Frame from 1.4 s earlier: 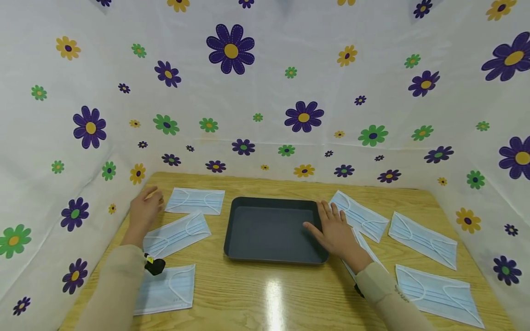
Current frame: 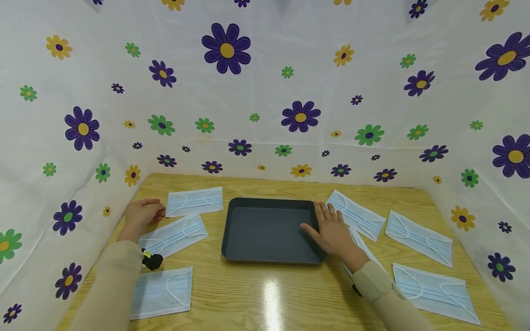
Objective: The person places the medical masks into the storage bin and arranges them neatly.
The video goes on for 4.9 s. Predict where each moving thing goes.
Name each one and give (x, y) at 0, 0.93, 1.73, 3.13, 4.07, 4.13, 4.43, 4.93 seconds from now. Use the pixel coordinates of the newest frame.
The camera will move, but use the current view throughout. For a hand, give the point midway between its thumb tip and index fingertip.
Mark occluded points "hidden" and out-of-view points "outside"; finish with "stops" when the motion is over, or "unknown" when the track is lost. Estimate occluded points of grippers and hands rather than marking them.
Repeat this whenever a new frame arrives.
light blue medical mask: (195, 201) (196, 202) (193, 203) (192, 193) (210, 204) (212, 205) (222, 210) (238, 218)
left hand: (167, 202) (170, 203) (171, 203) (172, 191) (190, 197) (192, 198) (202, 200) (219, 205)

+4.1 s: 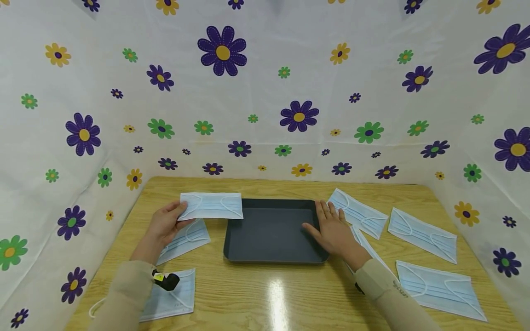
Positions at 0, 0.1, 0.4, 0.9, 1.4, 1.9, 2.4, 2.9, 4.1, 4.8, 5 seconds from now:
light blue medical mask: (211, 206) (214, 207) (223, 212) (239, 219) (252, 222) (265, 225) (266, 226) (269, 230) stops
left hand: (192, 200) (193, 200) (203, 202) (221, 206) (232, 207) (241, 212) (241, 216) (241, 218) (192, 214) (157, 224) (149, 227)

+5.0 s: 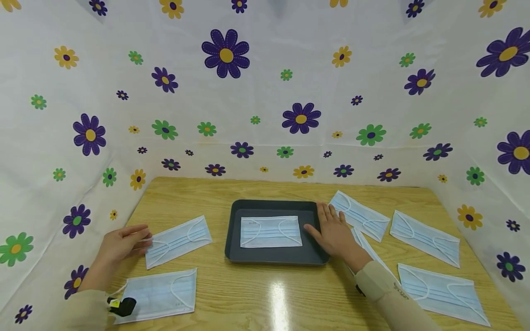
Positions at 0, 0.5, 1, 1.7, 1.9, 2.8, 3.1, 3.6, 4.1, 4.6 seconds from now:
light blue medical mask: (178, 241) (178, 241) (178, 241) (180, 241) (178, 239) (177, 233) (176, 226) (191, 220) (219, 218) (241, 218)
left hand: (152, 227) (144, 234) (146, 236) (150, 238) (149, 235) (152, 229) (152, 224) (169, 217) (195, 211) (217, 209)

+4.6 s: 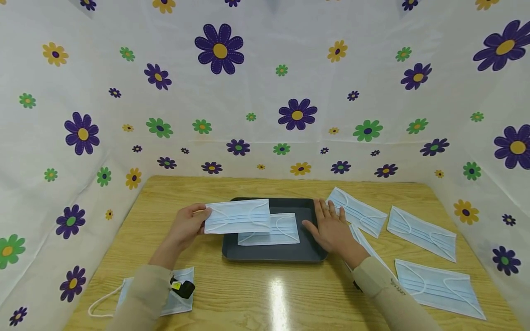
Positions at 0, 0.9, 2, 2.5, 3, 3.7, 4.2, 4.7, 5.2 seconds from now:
light blue medical mask: (238, 216) (265, 223) (268, 226) stops
left hand: (214, 207) (242, 210) (246, 211) (245, 212) (239, 209) (209, 210) (174, 229) (144, 249) (133, 259)

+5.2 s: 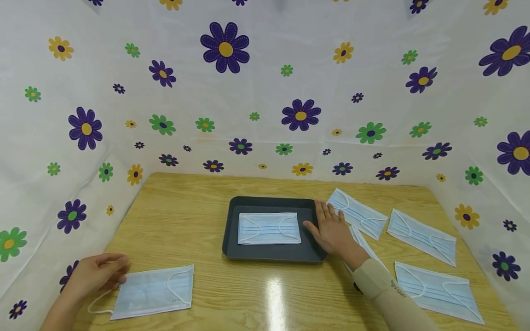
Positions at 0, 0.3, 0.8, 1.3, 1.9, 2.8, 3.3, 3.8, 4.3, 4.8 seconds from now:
light blue medical mask: (155, 291) (155, 291) (159, 293) (159, 293) (162, 295) (167, 264) (168, 261) (172, 253) (171, 258) (173, 264)
left hand: (133, 255) (131, 259) (135, 266) (134, 273) (136, 277) (137, 262) (144, 254) (150, 246) (153, 252) (163, 252)

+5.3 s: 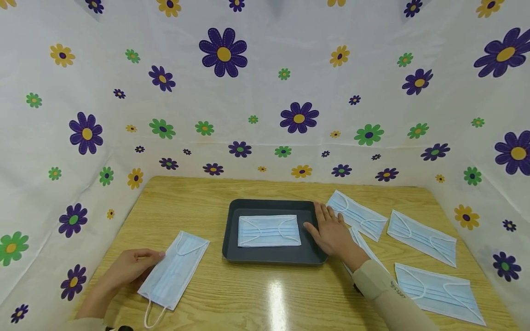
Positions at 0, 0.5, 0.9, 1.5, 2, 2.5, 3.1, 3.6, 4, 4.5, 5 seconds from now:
light blue medical mask: (175, 269) (179, 258) (178, 250) (182, 250) (183, 251) (182, 253) (186, 255) (183, 253) (184, 256) (183, 262) (183, 253)
left hand: (169, 253) (172, 251) (169, 250) (172, 241) (171, 235) (170, 237) (172, 227) (167, 228) (165, 232) (172, 230) (167, 231)

